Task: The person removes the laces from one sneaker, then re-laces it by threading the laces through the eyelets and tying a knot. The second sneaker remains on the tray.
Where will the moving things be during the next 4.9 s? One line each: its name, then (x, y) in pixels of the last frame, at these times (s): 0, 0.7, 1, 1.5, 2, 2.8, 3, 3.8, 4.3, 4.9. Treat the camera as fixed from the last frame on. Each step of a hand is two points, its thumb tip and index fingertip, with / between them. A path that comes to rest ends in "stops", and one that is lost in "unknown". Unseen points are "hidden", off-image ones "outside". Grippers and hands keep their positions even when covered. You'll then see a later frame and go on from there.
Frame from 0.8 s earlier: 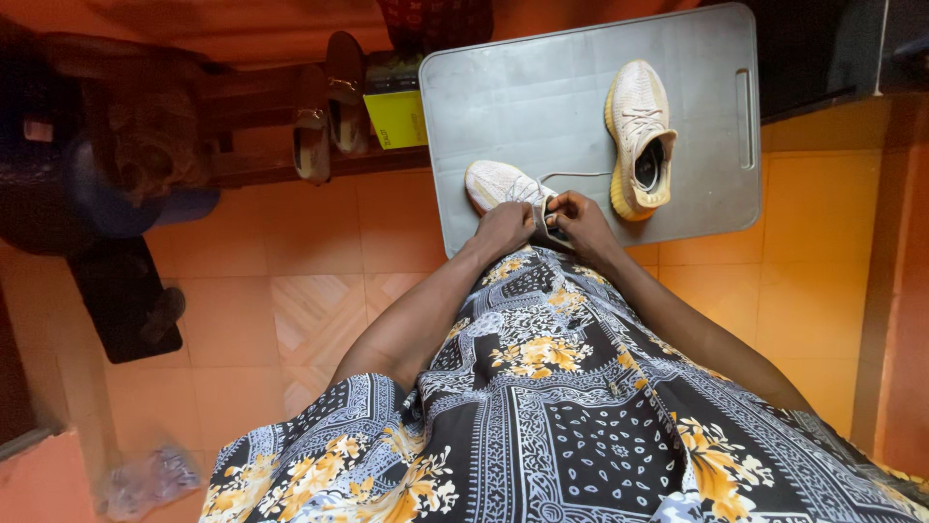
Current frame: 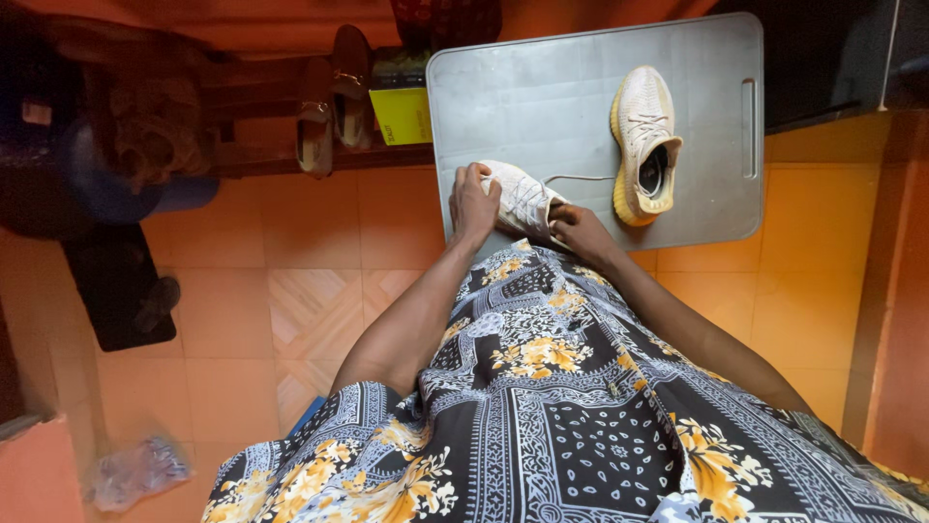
white knit sneaker with yellow sole: (523, 200) (523, 197) (522, 198) (523, 196) (525, 194) (525, 192) (525, 191) (522, 192) (523, 186) (525, 156)
left hand: (497, 179)/(489, 175) (538, 221)/(537, 233) (532, 215)/(528, 220) (530, 211)/(524, 217) (529, 210)/(522, 217) (534, 208)/(528, 216) (535, 206)/(529, 212) (552, 206)/(528, 216) (545, 206)/(537, 202) (528, 194)/(517, 170)
right hand: (553, 226)/(547, 220) (553, 234)/(548, 229) (549, 237)/(547, 231) (552, 232)/(550, 231) (553, 228)/(553, 226) (546, 232)/(549, 227) (545, 223)/(548, 219) (555, 212)/(557, 192) (563, 195)/(558, 184) (551, 184)/(547, 166)

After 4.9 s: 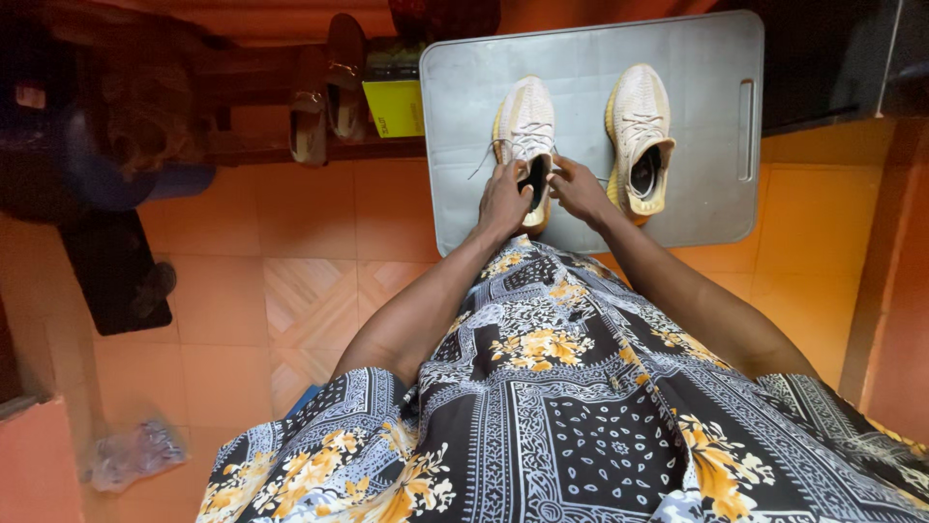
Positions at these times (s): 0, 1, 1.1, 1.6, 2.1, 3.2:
white knit sneaker with yellow sole: (527, 150) (513, 152) (512, 151) (507, 156) (503, 158) (514, 138)
white knit sneaker with yellow sole: (640, 141) (626, 146) (624, 145) (589, 145) (562, 151) (573, 132)
left hand: (529, 189)/(519, 164) (508, 190)/(497, 165) (509, 193)/(494, 168) (498, 205)/(485, 175) (501, 200)/(486, 173) (543, 188)/(546, 185)
right hand: (552, 179)/(548, 160) (635, 195)/(653, 182) (629, 197)/(637, 186) (610, 194)/(608, 174) (571, 206)/(573, 182) (563, 197)/(585, 168)

